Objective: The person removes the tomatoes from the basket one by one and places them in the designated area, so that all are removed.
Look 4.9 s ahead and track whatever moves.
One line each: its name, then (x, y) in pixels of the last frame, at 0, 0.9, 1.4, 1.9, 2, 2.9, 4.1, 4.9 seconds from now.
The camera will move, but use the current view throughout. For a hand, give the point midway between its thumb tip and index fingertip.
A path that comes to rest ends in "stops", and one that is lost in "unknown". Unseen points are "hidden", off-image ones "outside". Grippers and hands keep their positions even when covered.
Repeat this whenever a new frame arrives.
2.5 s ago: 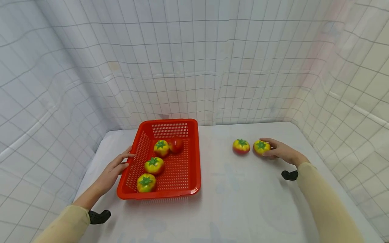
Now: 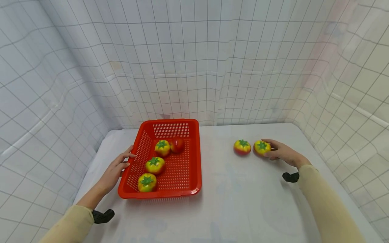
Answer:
right hand: (256, 147) (256, 147) (259, 147) (262, 132) (256, 130) (194, 132) (161, 131) (161, 136)

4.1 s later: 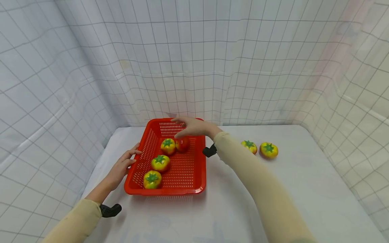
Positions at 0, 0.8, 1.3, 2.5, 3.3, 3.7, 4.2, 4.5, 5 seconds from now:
yellow-red tomato: (183, 144) (183, 144) (183, 146) (184, 150) (181, 155) (181, 157) (181, 157) (178, 152) (182, 143)
right hand: (167, 130) (167, 135) (171, 141) (177, 149) (176, 154) (175, 155) (176, 156) (174, 152) (177, 144)

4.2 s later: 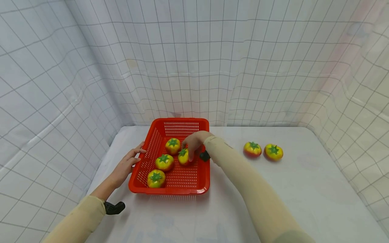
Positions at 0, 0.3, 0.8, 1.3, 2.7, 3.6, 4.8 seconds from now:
yellow-red tomato: (185, 157) (182, 152) (187, 143) (191, 141) (229, 134) (250, 133) (286, 134)
right hand: (180, 155) (178, 152) (181, 143) (187, 141) (224, 135) (245, 134) (282, 134)

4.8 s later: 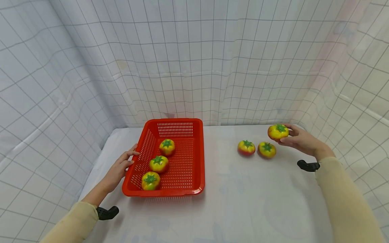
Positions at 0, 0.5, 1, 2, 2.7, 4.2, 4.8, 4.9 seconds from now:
yellow-red tomato: (278, 132) (287, 135) (290, 139) (289, 149) stops
right hand: (274, 132) (284, 135) (287, 138) (286, 149) stops

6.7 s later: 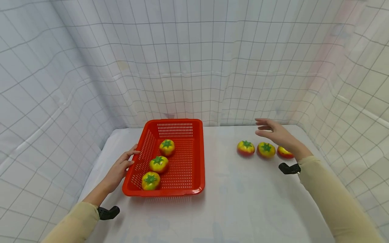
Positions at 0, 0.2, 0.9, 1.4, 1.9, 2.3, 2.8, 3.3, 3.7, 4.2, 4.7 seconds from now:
right hand: (250, 126) (237, 125) (208, 126) (189, 124) (165, 123) (155, 126) (151, 130) (155, 135) (157, 138) (160, 143) (161, 144)

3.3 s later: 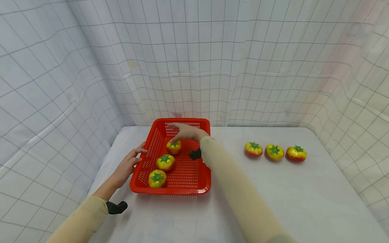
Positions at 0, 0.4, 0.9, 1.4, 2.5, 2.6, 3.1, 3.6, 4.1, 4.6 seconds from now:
yellow-red tomato: (174, 146) (174, 146) (174, 146) (174, 146) (172, 147) (172, 147) (172, 147) (172, 148) (172, 147) (176, 138)
right hand: (163, 134) (164, 137) (167, 141) (168, 143) (167, 146) (166, 146) (166, 147) (166, 148) (166, 147) (170, 139)

